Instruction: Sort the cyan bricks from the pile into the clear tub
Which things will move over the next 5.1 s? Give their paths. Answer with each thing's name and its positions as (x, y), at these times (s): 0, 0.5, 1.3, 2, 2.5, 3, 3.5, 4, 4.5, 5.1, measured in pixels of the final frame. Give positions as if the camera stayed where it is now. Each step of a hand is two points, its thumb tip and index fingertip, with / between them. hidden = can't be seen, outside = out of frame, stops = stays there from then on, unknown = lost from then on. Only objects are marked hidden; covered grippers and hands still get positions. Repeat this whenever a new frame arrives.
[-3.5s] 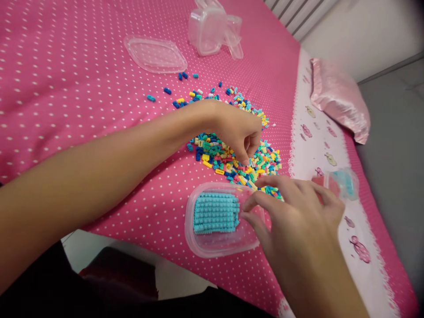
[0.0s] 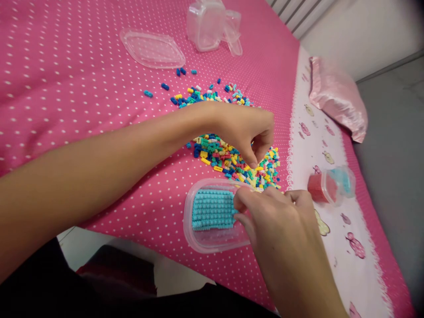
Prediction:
small cyan brick: hidden hidden hidden (279, 194) (267, 195) (237, 218) (235, 219) (234, 217) (233, 217) hidden
left hand: (252, 167)/(253, 166) (253, 168)/(253, 166) (256, 171)/(262, 166) (274, 219)/(309, 195) (261, 215)/(301, 199) (260, 183)/(292, 171) (245, 195)/(284, 187) (235, 189)/(270, 188) (232, 186)/(268, 187) (244, 193)/(263, 180)
right hand: (251, 214)/(239, 212) (246, 213)/(236, 211) (267, 209)/(264, 215) (279, 196)/(281, 201) (274, 198)/(268, 195) (257, 201)/(247, 214) (251, 203)/(240, 209) (250, 200)/(239, 204) (249, 201)/(239, 205) (259, 211)/(249, 206)

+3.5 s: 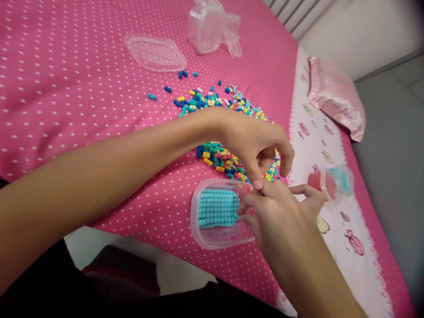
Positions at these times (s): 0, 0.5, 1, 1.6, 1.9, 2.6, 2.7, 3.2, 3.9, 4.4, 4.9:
left hand: (247, 193)/(284, 186) (237, 188)/(271, 187) (234, 185)/(269, 186) (246, 192)/(264, 179) (254, 192)/(260, 177) (251, 192)/(255, 177) (253, 193)/(255, 178) (251, 193)/(256, 179) (250, 195)/(257, 180) (246, 137)/(244, 139) (247, 151)/(249, 151)
right hand: (253, 201)/(242, 208) (252, 198)/(241, 203) (251, 199)/(241, 204) (261, 208)/(251, 204) (254, 214)/(246, 192) (257, 217)/(245, 201) (258, 218)/(247, 201) (256, 217)/(243, 201) (255, 216)/(244, 199) (292, 189)/(284, 172) (267, 175)/(271, 163)

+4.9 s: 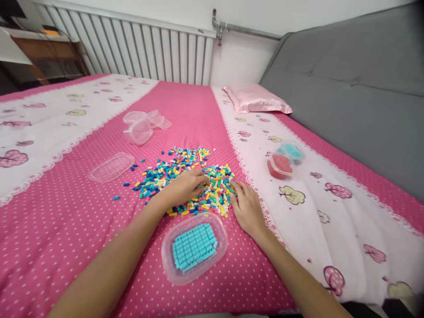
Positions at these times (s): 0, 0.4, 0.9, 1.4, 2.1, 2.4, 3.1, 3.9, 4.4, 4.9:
small cyan brick: hidden hidden hidden hidden hidden (226, 191) (224, 205) (219, 247) (213, 252) (213, 252)
left hand: (205, 188)/(208, 186) (201, 179)/(201, 179) (211, 194)/(211, 189) (217, 176)/(220, 176) (216, 179)/(217, 169) (230, 196)/(222, 193) (231, 213)/(221, 200) (220, 197)/(218, 189) stops
right hand: (230, 194)/(229, 183) (229, 193)/(229, 183) (226, 194)/(227, 183) (226, 195)/(225, 184) (230, 196)/(229, 185) (234, 195)/(228, 188) (229, 205)/(227, 203) (222, 241)/(218, 244) (213, 229)/(220, 236) (211, 225)/(218, 236)

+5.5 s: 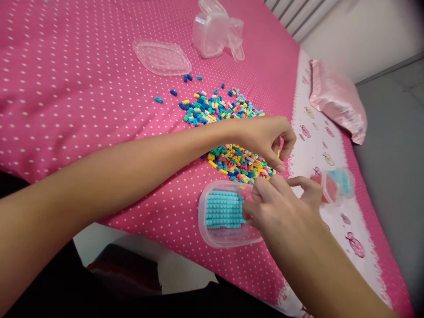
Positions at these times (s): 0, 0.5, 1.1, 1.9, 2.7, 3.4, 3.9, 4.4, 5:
small cyan brick: hidden hidden hidden hidden hidden hidden (268, 150) (276, 168) (225, 188)
left hand: (279, 174)/(281, 163) (286, 168)/(281, 160) (273, 155)/(266, 159) (266, 138)/(263, 143) (267, 116)/(261, 122) (269, 126)/(256, 134) (251, 193)/(251, 182) (247, 190)/(265, 181) (231, 176)/(261, 169)
right hand: (253, 194)/(244, 206) (275, 207)/(261, 221) (285, 199)/(290, 180) (276, 193)/(277, 179) (273, 148)/(273, 149) (265, 153)/(260, 153) (270, 147)/(266, 152) (278, 166)/(272, 168) (240, 195)/(226, 196)

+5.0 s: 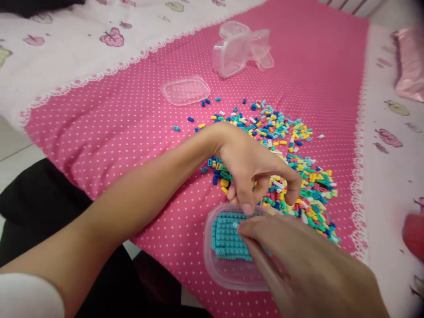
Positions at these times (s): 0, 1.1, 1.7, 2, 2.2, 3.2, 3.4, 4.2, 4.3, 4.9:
left hand: (240, 215)/(289, 205) (243, 220)/(286, 215) (240, 219)/(284, 217) (238, 224)/(280, 223) (258, 207)/(278, 198) (271, 182)/(272, 180) (276, 169)/(274, 171) (271, 156)/(276, 153) (270, 156)/(274, 154) (269, 157)/(274, 158)
right hand: (253, 240)/(236, 236) (239, 234)/(233, 226) (241, 234)/(229, 227) (262, 237)/(252, 228) (320, 188)/(319, 185) (287, 193)/(290, 190) (301, 190)/(296, 188) (289, 172)/(283, 171) (289, 171)/(280, 169) (280, 173)/(285, 172)

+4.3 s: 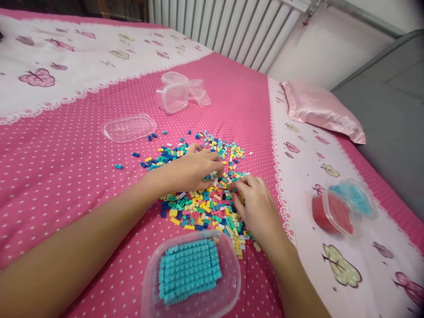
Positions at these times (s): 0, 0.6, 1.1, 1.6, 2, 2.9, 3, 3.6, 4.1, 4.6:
small cyan brick: hidden hidden (193, 251) (200, 249) (184, 252) (208, 242) (219, 236) (209, 257) (191, 260) (191, 253)
left hand: (215, 181)/(218, 179) (215, 183)/(219, 182) (216, 181)/(228, 180) (214, 181)/(227, 182) stops
right hand: (232, 192)/(227, 191) (226, 195)/(228, 193) (208, 253)/(196, 258) (212, 261)/(198, 247) (199, 249)/(193, 254) (217, 242)/(216, 237) (227, 240)/(222, 234) (216, 250)/(217, 248) (205, 262)/(194, 264) (204, 255)/(192, 238)

